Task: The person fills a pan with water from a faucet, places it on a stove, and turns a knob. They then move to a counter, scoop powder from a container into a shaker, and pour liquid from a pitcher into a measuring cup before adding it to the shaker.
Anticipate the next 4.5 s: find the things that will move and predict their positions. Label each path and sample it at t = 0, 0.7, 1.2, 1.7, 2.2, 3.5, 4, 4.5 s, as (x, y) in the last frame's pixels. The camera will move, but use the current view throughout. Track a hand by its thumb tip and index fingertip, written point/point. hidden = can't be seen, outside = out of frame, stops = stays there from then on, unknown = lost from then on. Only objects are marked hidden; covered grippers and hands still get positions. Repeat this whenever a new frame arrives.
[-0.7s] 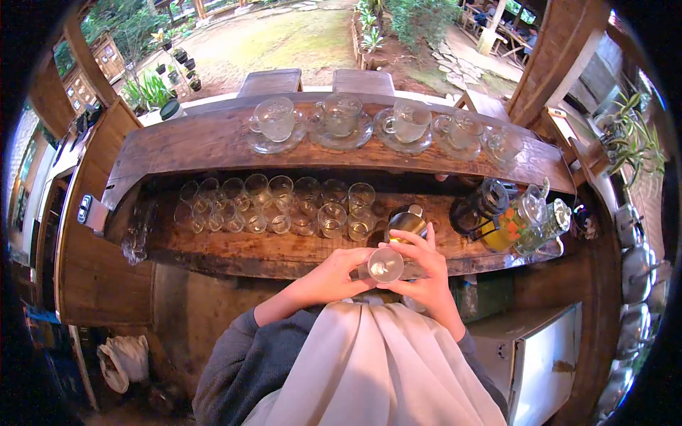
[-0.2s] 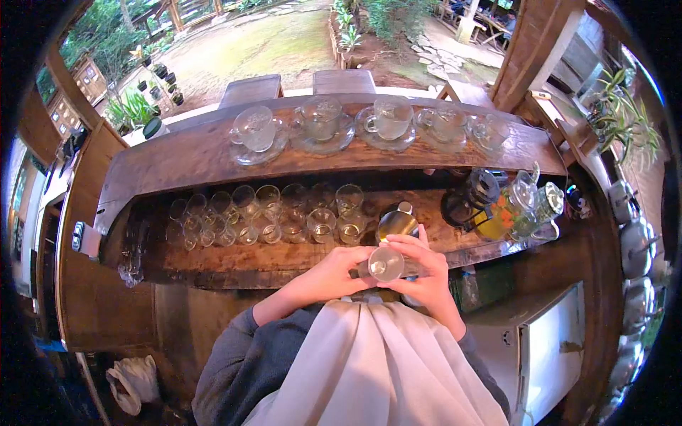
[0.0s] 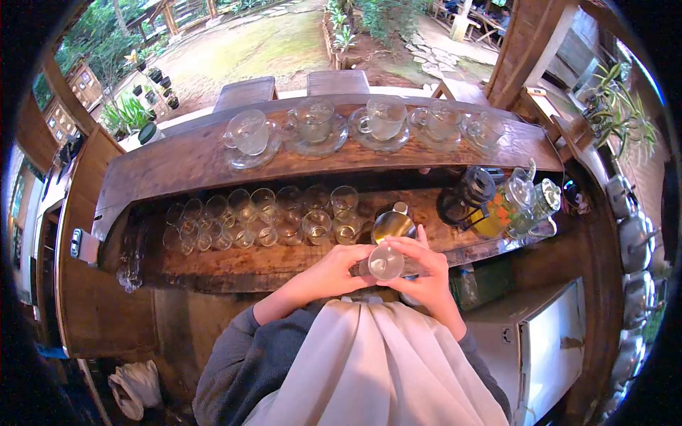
clear plastic measuring cup: (384, 264) (418, 253) (435, 233) (424, 224) (416, 226) (442, 201) (447, 193) (446, 189)
left hand: (377, 281)/(386, 253) (360, 256)/(356, 227) (389, 261)/(369, 222) (389, 259)/(370, 224) stops
right hand: (381, 280)/(389, 244) (412, 268)/(427, 233) (432, 246)/(446, 214) (428, 238)/(437, 205) (426, 236)/(425, 206) (439, 221)/(428, 195) (439, 214)/(426, 191) (436, 217)/(419, 195)

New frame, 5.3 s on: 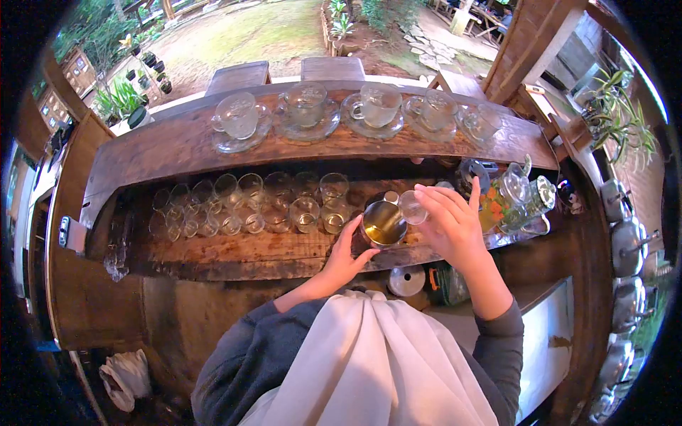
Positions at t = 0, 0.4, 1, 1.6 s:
clear plastic measuring cup: (423, 204) (441, 215) (488, 226) (478, 224)
right hand: (423, 219)/(417, 193) (432, 227)/(450, 199) (483, 227)/(501, 215) (476, 223)/(491, 215)

